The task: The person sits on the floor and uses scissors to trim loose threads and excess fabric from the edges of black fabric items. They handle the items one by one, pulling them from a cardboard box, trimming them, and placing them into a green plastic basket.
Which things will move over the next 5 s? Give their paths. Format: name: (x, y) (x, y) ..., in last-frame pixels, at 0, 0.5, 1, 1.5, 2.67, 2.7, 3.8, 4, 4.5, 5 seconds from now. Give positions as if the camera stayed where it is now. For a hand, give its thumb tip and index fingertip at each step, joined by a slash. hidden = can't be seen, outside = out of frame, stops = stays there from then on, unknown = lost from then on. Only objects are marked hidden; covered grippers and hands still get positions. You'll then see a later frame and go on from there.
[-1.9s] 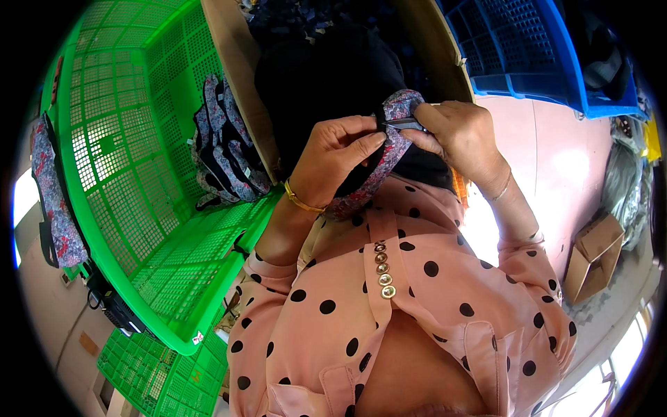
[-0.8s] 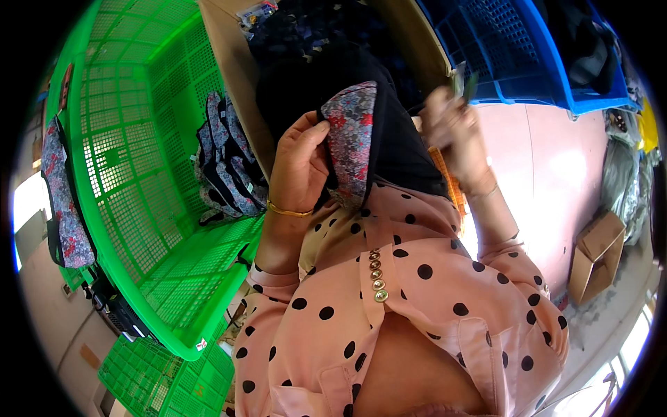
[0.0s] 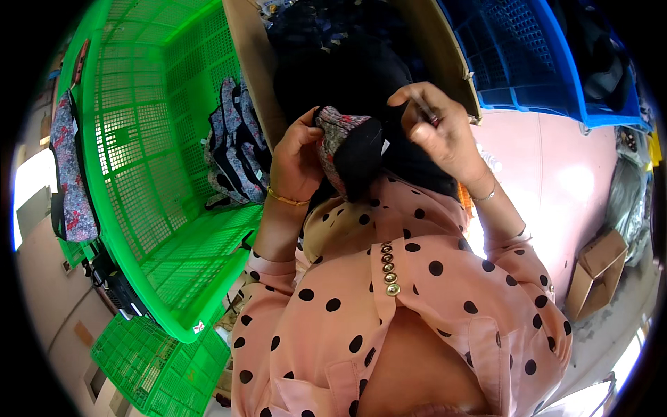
small metal thread snips: (425, 111) (449, 68) (407, 156) (394, 169) (395, 113) (398, 114) (384, 85) (417, 76) (414, 129) (404, 142)
floral shoe upper with black lining: (350, 149) (353, 164) (384, 197) (381, 198) (367, 136) (367, 137) (366, 123) (381, 120) (333, 106) (329, 124)
left hand: (311, 131)/(328, 109) (317, 148)/(333, 122) (359, 198)/(373, 176) (380, 238)/(389, 207) (324, 114)/(324, 107) (325, 116)/(325, 108) (350, 121)/(329, 88) (352, 145)/(346, 118) (290, 101)/(286, 86) (394, 163)/(363, 130)
right hand: (403, 126)/(393, 101) (429, 68)/(428, 70) (398, 199)/(376, 177) (397, 216)/(376, 184) (391, 119)/(399, 104) (390, 120)/(399, 105) (366, 95)/(382, 97) (393, 87)/(399, 90) (384, 154)/(390, 103) (389, 137)/(391, 118)

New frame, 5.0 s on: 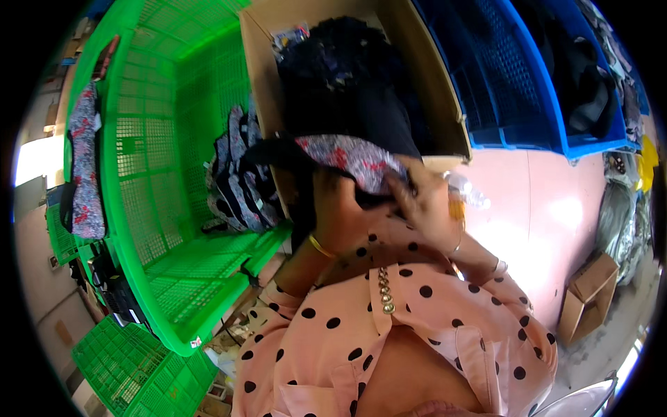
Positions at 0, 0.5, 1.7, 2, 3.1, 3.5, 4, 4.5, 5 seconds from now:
small metal thread snips: (403, 183) (416, 176) (381, 135) hidden hidden (364, 120) (566, 71) (440, 80) (373, 131)
floral shoe upper with black lining: (339, 164) (362, 183) (366, 160) (369, 162) (369, 177) (358, 149) hidden hidden hidden
left hand: (393, 202)/(367, 171) (391, 224)/(367, 203) (367, 162)/(361, 152) (364, 161)/(357, 151) (359, 197)/(356, 161) (341, 136)/(340, 129) (252, 171)/(249, 171) (259, 155)/(252, 152) (293, 177)/(290, 150)
right hand: (390, 179)/(393, 162) (405, 189)/(405, 166) (369, 156)/(375, 160) (375, 171)/(376, 159) (386, 186)/(386, 166) (368, 129)/(377, 121) (563, 64)/(551, 72) (445, 84)/(429, 94) (357, 156)/(351, 120)

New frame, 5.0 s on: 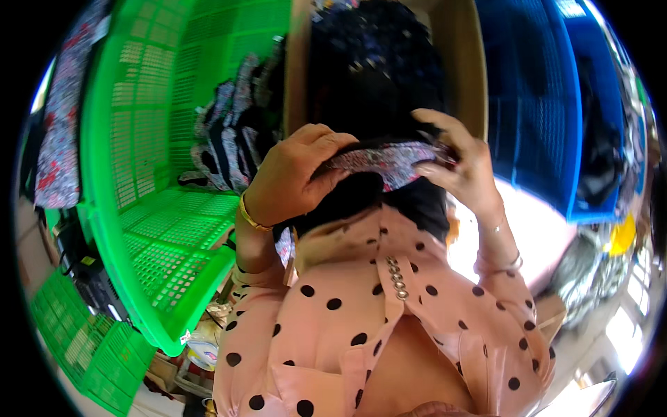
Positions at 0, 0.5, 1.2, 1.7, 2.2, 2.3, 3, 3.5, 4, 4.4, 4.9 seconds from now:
small metal thread snips: (443, 152) (452, 216) (452, 204) (427, 197) (452, 207) (452, 201) (438, 178) (452, 170) (477, 171) (466, 184) (481, 161)
floral shoe upper with black lining: (373, 169) (414, 221) (409, 219) (411, 220) (406, 210) (412, 210) (403, 188) (387, 191) (387, 179) (423, 186) (416, 210)
left hand: (340, 167)/(347, 137) (411, 214)/(419, 196) (420, 188)/(415, 190) (421, 182)/(412, 185) (428, 220)/(430, 166) (422, 240)/(446, 174) (414, 165)/(411, 114) (390, 156)/(385, 105) (331, 189)/(326, 170) (418, 182)/(440, 169) (409, 179)/(436, 167)
right hand: (418, 170)/(424, 130) (432, 221)/(434, 205) (449, 209)/(450, 204) (434, 201)/(445, 199) (433, 213)/(432, 202) (433, 206)/(431, 198) (427, 177)/(442, 164) (460, 176)/(440, 175) (484, 176)/(456, 180) (455, 187)/(448, 188) (463, 168)/(459, 172)

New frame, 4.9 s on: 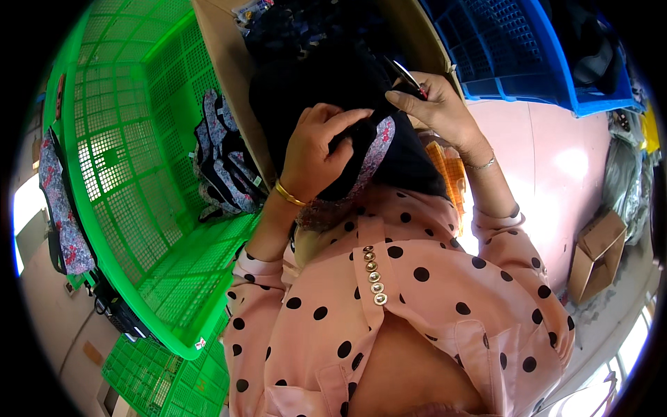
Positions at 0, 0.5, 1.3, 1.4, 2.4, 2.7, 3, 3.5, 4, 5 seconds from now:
small metal thread snips: (409, 79) hidden hidden hidden (390, 129) (389, 132) (391, 134) (432, 127) (385, 155) (359, 119)
floral shoe upper with black lining: (360, 167) (345, 171) (345, 173) (345, 171) (367, 168) (368, 173) (368, 175) (414, 213) (364, 207) (337, 145)
left hand: (344, 138)/(363, 113) (390, 115)/(367, 114) (397, 114)/(377, 113) (397, 105)/(377, 104) (365, 139)/(365, 127) (365, 143)/(369, 126) (366, 146)/(370, 129) (391, 213)/(394, 193) (358, 231)/(361, 180) (318, 122)/(310, 111)
right hand: (388, 98)/(391, 105) (431, 120)/(425, 130) (392, 137)/(400, 145) (397, 134)/(405, 144) (388, 147)/(407, 129) (387, 151)/(406, 130) (389, 147)/(410, 132) (407, 144)/(393, 136) (374, 203)/(366, 185) (356, 141)/(362, 122)

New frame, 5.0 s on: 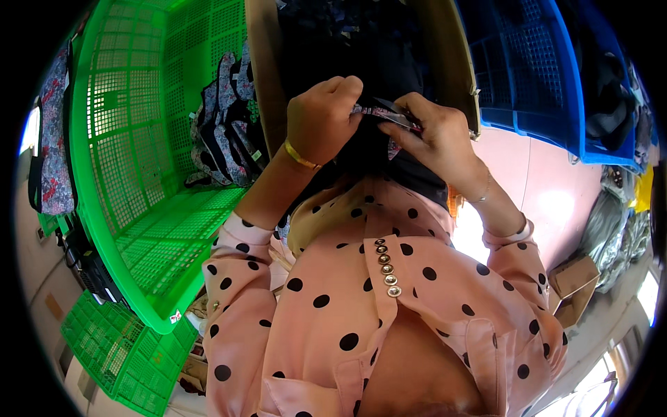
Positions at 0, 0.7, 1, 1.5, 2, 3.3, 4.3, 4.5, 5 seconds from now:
small metal thread snips: (397, 115) (440, 110) (440, 121) (417, 118) (416, 119) (421, 95) (403, 177) (390, 162) (390, 177)
floral shoe upper with black lining: (370, 133) (381, 130) (389, 140) (386, 139) (385, 144) (376, 132) (357, 127) (342, 124) (396, 207)
left hand: (355, 107)/(354, 94) (345, 109)/(353, 94) (384, 119)/(391, 101) (392, 102)/(388, 97) (387, 121)/(396, 96) (362, 124)/(336, 89) (392, 183)/(383, 139) (393, 170)/(373, 141) (390, 228)/(390, 202)
right hand: (389, 135)/(400, 118) (431, 116)/(432, 109) (434, 128)/(442, 128) (412, 131)/(433, 125) (410, 131)/(432, 125) (404, 101)/(407, 89) (403, 173)/(411, 143) (393, 168)/(395, 139) (391, 194)/(394, 169)

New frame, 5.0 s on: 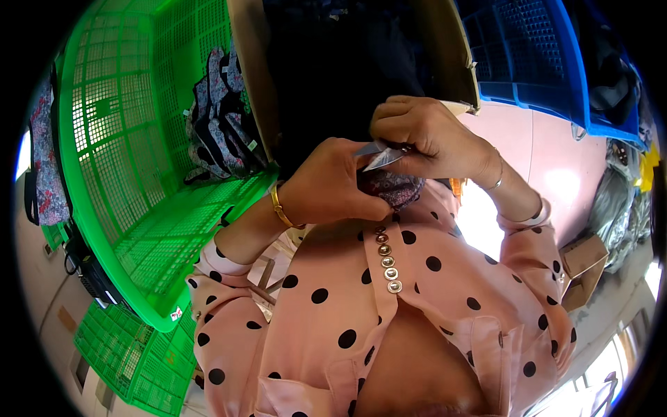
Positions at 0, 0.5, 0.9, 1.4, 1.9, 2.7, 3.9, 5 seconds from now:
small metal thread snips: (384, 154) (434, 163) (419, 88) (400, 77) (440, 76) (425, 47) outside (432, 100)
floral shoe upper with black lining: (392, 186) (412, 191) (394, 124) (386, 101) (408, 107) (406, 86) hidden hidden
left hand: (386, 208)/(385, 181) (398, 215)/(396, 183) (381, 130)/(379, 110) (369, 84)/(364, 72) (383, 111)/(384, 91) (380, 55)/(375, 34) (285, 129)/(280, 131) (359, 170)/(361, 156)
right hand: (385, 172)/(387, 146) (408, 204)/(401, 194) (391, 120)/(391, 118) (393, 112)/(389, 80) (417, 104)/(430, 91) (414, 53)/(421, 43) outside (408, 122)/(402, 102)

